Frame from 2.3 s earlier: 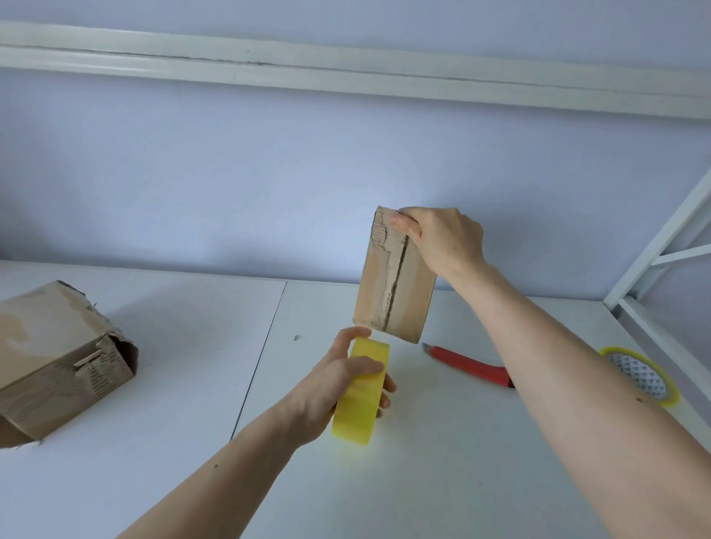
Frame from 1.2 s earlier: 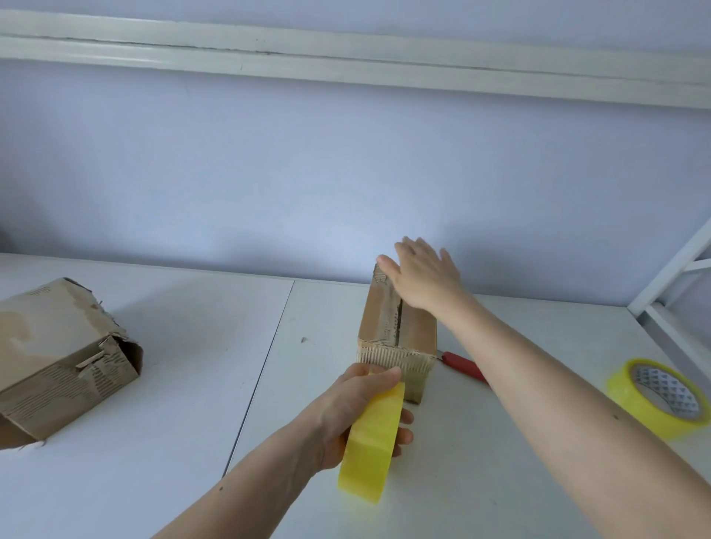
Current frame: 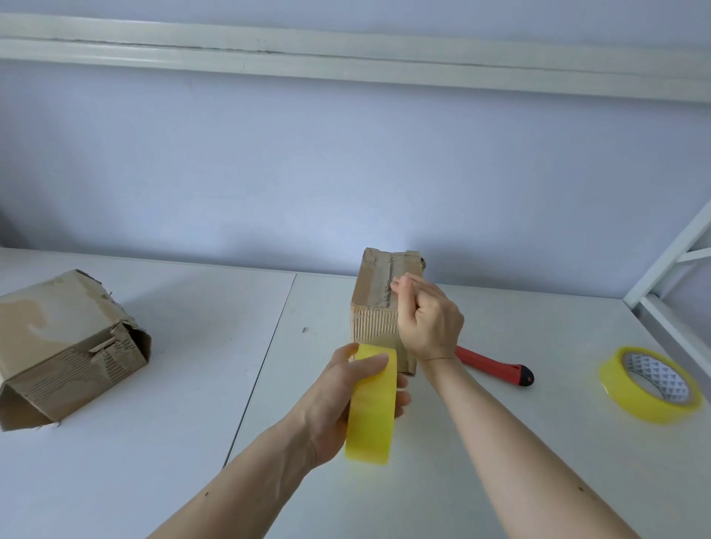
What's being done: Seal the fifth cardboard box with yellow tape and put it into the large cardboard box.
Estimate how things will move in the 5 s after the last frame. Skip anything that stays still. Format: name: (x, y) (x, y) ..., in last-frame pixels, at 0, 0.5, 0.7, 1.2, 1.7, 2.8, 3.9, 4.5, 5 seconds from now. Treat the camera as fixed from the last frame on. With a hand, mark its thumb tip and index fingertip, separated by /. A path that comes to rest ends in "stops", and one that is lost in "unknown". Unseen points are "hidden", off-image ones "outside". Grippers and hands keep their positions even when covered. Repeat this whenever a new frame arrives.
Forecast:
small narrow cardboard box: (386, 306) (395, 278) (397, 268) (400, 290) (401, 285) (407, 290) stops
thick yellow tape roll: (372, 403) (376, 381) (377, 362) (386, 371) (392, 360) (385, 363) (379, 363) (376, 368) (374, 388)
red utility knife: (489, 366) (489, 366) (489, 366) (489, 366) (489, 366) (489, 366) (431, 336) (464, 414) (464, 414)
left hand: (391, 362)/(380, 347) (401, 333)/(389, 329) (404, 320)/(393, 314) (400, 313)/(402, 318) (409, 308)/(406, 312) (402, 324)/(402, 302) (401, 331)/(391, 315) (398, 327)/(392, 329) (393, 342)/(392, 339)
right hand: (413, 276)/(397, 293) (433, 211)/(428, 247) (432, 206)/(429, 239) (431, 220)/(433, 258) (395, 232)/(411, 229) (450, 345)/(461, 340) (432, 330)/(445, 349) (432, 311)/(444, 298) (394, 300)/(411, 257)

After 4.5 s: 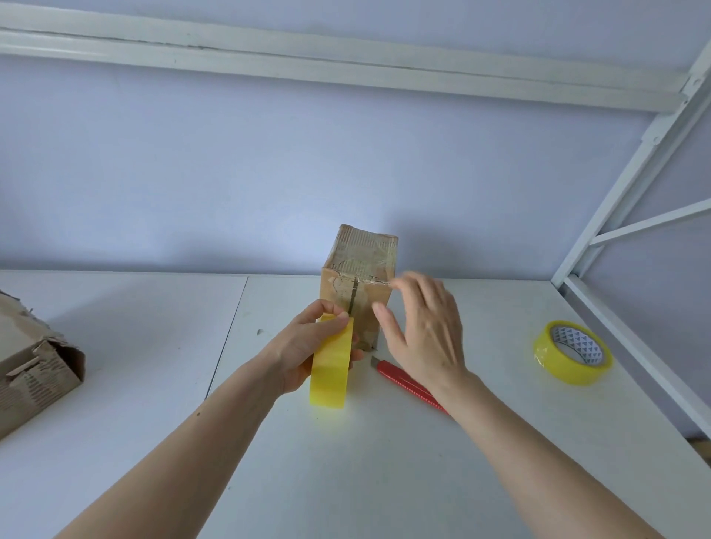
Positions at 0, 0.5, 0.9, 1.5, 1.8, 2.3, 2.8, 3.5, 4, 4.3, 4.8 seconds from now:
thick yellow tape roll: (331, 361) (329, 380) (324, 379) (326, 387) (329, 396) (327, 405) (325, 404) (338, 386) (414, 345) (455, 333) (443, 338)
left hand: (350, 319)/(344, 322) (346, 333)/(345, 331) (340, 330)/(339, 332) (348, 339)/(347, 341) (354, 349)/(352, 351) (351, 359)/(350, 354) (353, 359)/(352, 355) (369, 364)/(337, 309) (396, 350)/(373, 310) (340, 293)/(342, 294) (343, 227)/(330, 223)
right hand: (381, 301)/(392, 288) (346, 293)/(360, 252) (339, 287)/(354, 252) (350, 277)/(361, 240) (369, 318)/(368, 325) (348, 341)/(360, 331) (346, 338)/(351, 336) (356, 333)/(364, 335) (410, 315)/(444, 295) (439, 319)/(449, 287) (390, 218)/(396, 231)

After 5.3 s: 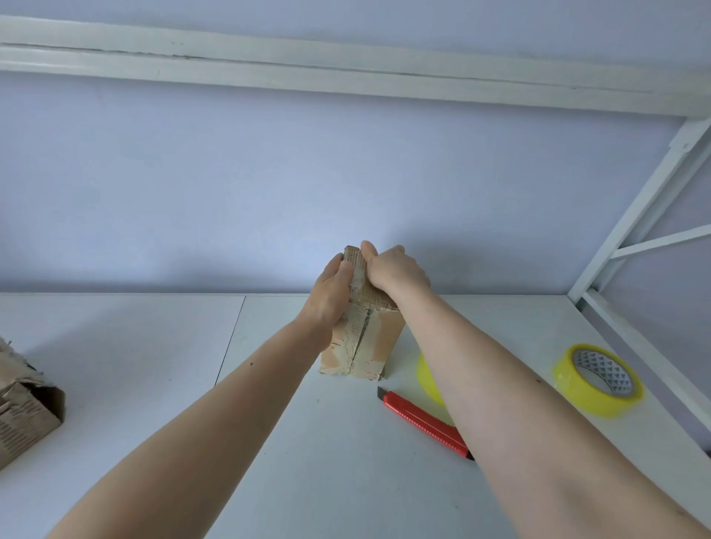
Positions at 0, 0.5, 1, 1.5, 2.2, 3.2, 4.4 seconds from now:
small narrow cardboard box: (362, 311) (362, 313) (366, 324) (352, 374) (350, 383) (354, 385) (345, 361)
left hand: (348, 266)/(368, 270) (338, 267)/(353, 259) (330, 247)/(351, 263) (303, 298)/(328, 304) (309, 308)/(323, 318) (311, 293)/(333, 313) (314, 287)/(329, 300)
right hand: (369, 241)/(395, 259) (351, 266)/(384, 262) (345, 263)/(367, 262) (329, 292)/(366, 293) (326, 341)/(372, 300) (340, 387)/(365, 337) (330, 297)/(357, 273)

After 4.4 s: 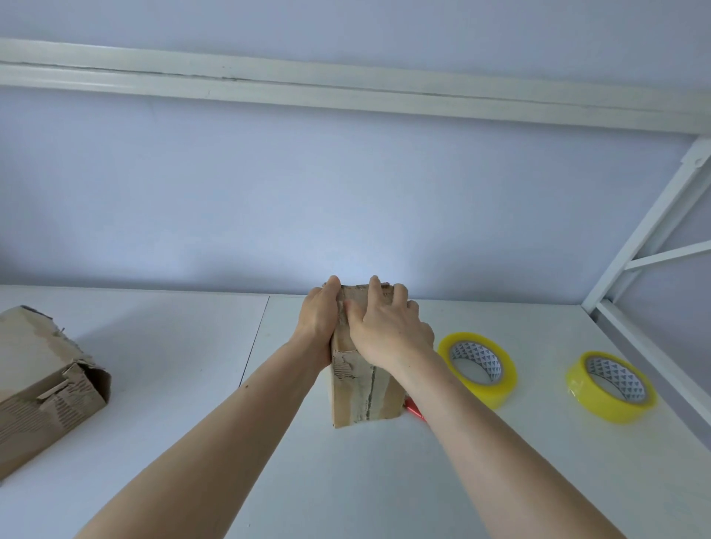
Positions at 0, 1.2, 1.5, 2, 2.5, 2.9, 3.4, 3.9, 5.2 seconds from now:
small narrow cardboard box: (367, 356) (354, 401) (353, 407) (348, 407) (352, 404) (322, 332) (309, 367) outside hidden
left hand: (339, 287)/(351, 300) (312, 316)/(324, 329) (307, 317)/(325, 331) (305, 325)/(320, 338) (310, 330)/(336, 364) (232, 292)/(290, 297) (259, 332)/(309, 337) outside unknown
right hand: (354, 295)/(378, 275) (325, 309)/(361, 312) (322, 319)/(358, 311) (322, 359)/(373, 319) (350, 349)/(380, 346) (383, 266)/(347, 300) (329, 315)/(319, 325) outside unknown

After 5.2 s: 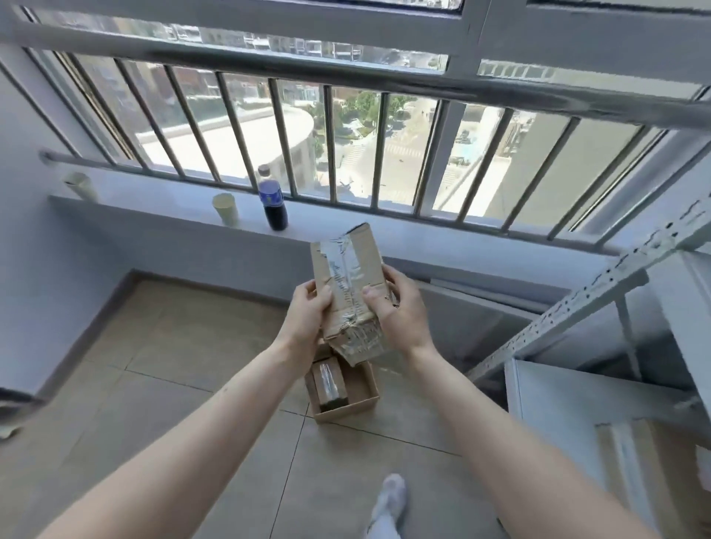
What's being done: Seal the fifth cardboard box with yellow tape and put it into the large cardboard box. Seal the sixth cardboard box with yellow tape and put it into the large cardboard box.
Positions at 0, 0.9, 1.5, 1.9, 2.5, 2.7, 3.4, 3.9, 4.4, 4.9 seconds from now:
small narrow cardboard box: (350, 291) (335, 365) (342, 370) (346, 371) (328, 373) (329, 374) (339, 373) (339, 373) hidden hidden
left hand: (331, 288)/(326, 284) (330, 366)/(324, 362) (338, 375)/(339, 368) (340, 372)/(338, 366) (321, 374)/(323, 368) (322, 376)/(322, 373) (343, 343)/(339, 343) (439, 287)/(433, 288) outside outside
right hand: (362, 288)/(376, 264) (338, 361)/(342, 356) (351, 369)/(356, 359) (356, 371)/(358, 362) (337, 372)/(338, 361) (335, 372)/(336, 364) (374, 344)/(371, 342) (471, 316)/(471, 312) outside unknown

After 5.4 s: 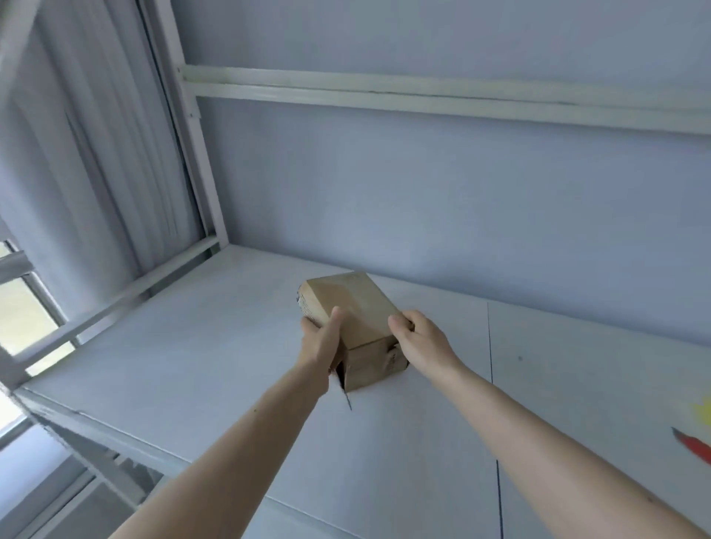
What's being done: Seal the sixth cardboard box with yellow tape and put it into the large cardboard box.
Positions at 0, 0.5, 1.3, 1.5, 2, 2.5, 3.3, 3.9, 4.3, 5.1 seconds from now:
torn cardboard box with loose flaps: (353, 330) (467, 327) (649, 341) (676, 333) (647, 380) (651, 387) stops
thick yellow tape roll: (704, 412) (704, 412) (704, 412) (704, 412) (704, 412) (704, 412) (700, 364) (685, 337) (666, 324) (664, 323)
left hand: (340, 304)/(326, 317) (451, 309)/(440, 303) (631, 376)/(586, 292) (680, 370)/(599, 280) (631, 360)/(584, 308) (649, 354)/(594, 313) (709, 325)/(707, 348) (705, 294)/outside outside outside
right hand: (394, 316)/(397, 333) (514, 324)/(517, 332) outside/(659, 306) outside/(680, 294) (675, 369)/(664, 354) (709, 382)/(705, 372) outside outside outside outside

